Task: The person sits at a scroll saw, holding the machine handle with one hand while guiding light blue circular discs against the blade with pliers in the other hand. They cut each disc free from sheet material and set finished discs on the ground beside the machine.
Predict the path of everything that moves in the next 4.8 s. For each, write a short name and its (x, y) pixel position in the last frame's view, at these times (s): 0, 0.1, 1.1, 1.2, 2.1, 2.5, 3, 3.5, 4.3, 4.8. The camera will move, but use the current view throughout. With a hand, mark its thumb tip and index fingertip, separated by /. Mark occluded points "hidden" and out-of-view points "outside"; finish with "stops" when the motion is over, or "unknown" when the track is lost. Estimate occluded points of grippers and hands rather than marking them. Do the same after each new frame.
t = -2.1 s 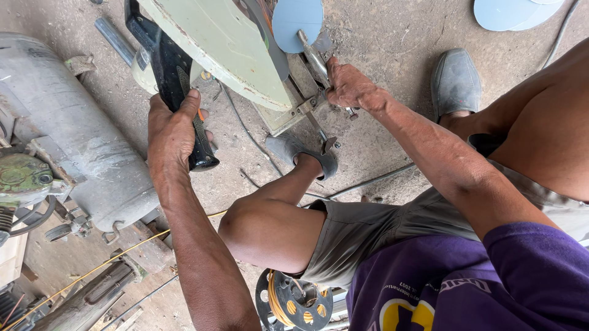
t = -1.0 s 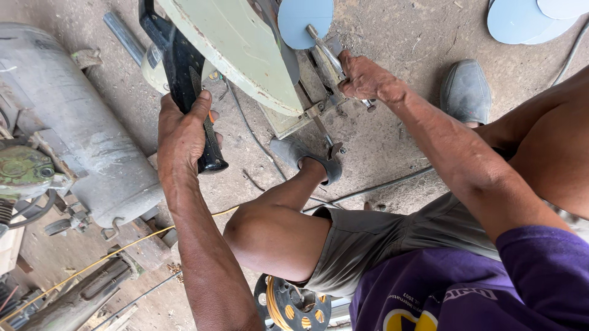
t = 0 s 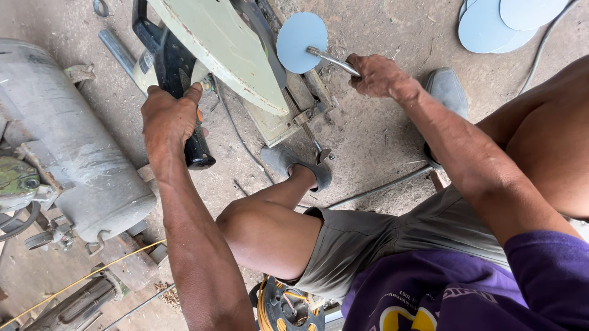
silver locking pliers: (341, 63) (335, 65) (330, 59) (331, 59) (303, 83) (297, 86) (297, 86) (317, 83) (338, 60) (334, 53)
pale green chop saw head with black handle: (204, 51) (204, 51) (206, 58) (207, 60) (207, 57) (207, 59) (210, 60) (211, 61) (212, 59) (214, 64)
right hand: (355, 83)/(351, 75) (348, 83)/(343, 76) (341, 77)/(334, 65) (342, 78)/(335, 66) (299, 93)/(306, 87) (300, 121)/(310, 80) (301, 126)/(311, 85) (330, 113)/(321, 85) (350, 78)/(349, 64) (355, 72)/(349, 60)

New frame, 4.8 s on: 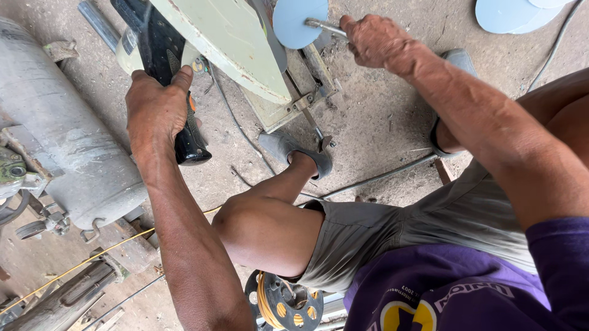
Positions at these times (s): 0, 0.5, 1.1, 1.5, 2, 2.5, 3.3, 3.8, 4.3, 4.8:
light blue metal disc: (300, 19) (307, 23) (300, 18) (304, 31) (308, 22) (315, 8) (300, 25) (295, 13) (293, 10) (299, 22)
silver locking pliers: (335, 28) (348, 13) (334, 8) (340, 16) (348, 14) (354, 10) (339, 30) (320, 35) (314, 41) (333, 32)
left hand: (187, 67)/(161, 76) (189, 71)/(169, 82) stops
right hand: (358, 50)/(351, 36) (372, 22)/(373, 17) (345, 18)/(347, 2) (344, 20)/(346, 16) (356, 31)/(358, 14) (362, 26)/(361, 18) (346, 47)/(344, 42) (333, 57)/(329, 42) (326, 65)/(322, 45) (350, 54)/(345, 40)

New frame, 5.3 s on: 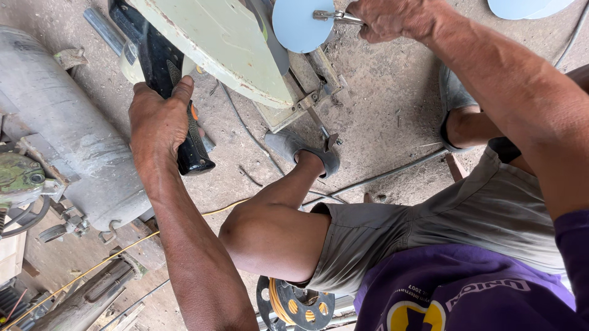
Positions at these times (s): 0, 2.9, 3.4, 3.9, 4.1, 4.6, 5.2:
light blue metal disc: (303, 22) hidden hidden outside outside outside (300, 15)
silver locking pliers: (342, 17) hidden hidden outside outside (319, 46) (316, 66)

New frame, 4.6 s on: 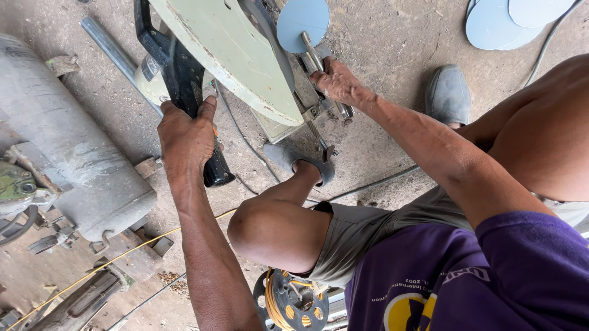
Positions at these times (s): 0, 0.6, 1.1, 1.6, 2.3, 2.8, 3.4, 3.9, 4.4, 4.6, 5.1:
light blue metal disc: (303, 25) (302, 38) (309, 39) (307, 44) (308, 48) (304, 46) (303, 45) (306, 51) (308, 57) (309, 60) (315, 71)
silver locking pliers: (319, 67) (316, 83) (317, 88) (313, 94) (338, 77) (343, 52) (336, 46) (334, 49) (332, 52) (331, 53) (333, 66)
right hand: (312, 75)/(312, 68) (320, 97)/(325, 86) (309, 95)/(315, 91) (307, 105)/(314, 95) (338, 100)/(337, 91) (360, 63)/(353, 54) (348, 54)/(340, 39) unknown

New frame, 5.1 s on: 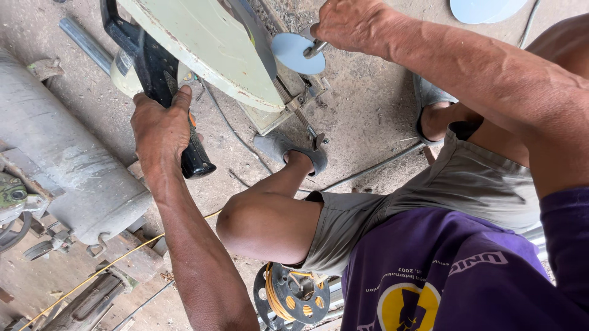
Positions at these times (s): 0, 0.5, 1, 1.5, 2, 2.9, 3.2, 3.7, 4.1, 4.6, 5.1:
light blue metal disc: (297, 53) (289, 48) (299, 27) (290, 37) (288, 32) (292, 28) (290, 29) (290, 30) (299, 46) (298, 20) (288, 24)
silver locking pliers: (316, 48) (311, 48) (335, 30) (327, 46) (318, 47) (313, 50) (317, 48) (324, 38) (337, 48) (334, 57) (323, 57)
right hand: (342, 28)/(325, 27) (333, 37)/(333, 30) (353, 33)/(348, 21) (333, 53)/(333, 47) (327, 59)/(329, 51) (328, 70)/(324, 55) (330, 63)/(327, 55) (335, 59)/(329, 44) (348, 66)/(342, 56) (329, 70)/(331, 57) (314, 71)/(316, 65)

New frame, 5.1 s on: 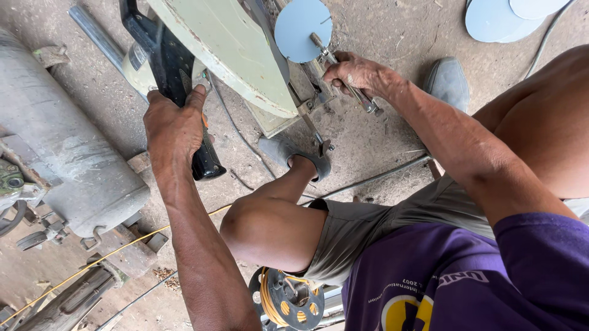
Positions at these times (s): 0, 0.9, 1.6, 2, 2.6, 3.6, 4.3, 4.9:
light blue metal disc: (303, 30) (305, 37) (308, 44) (300, 40) (303, 34) (299, 25) (297, 21) (309, 39)
silver locking pliers: (335, 65) (345, 48) (343, 41) (343, 37) (334, 27) (331, 30) (318, 48) (347, 36)
right hand: (325, 79)/(327, 73) (356, 70)/(352, 49) (361, 55)/(357, 38) (357, 53)/(355, 9) (362, 25)/(357, 16) (343, 46)/(337, 41) (323, 64)/(324, 43) (361, 47)/(351, 35)

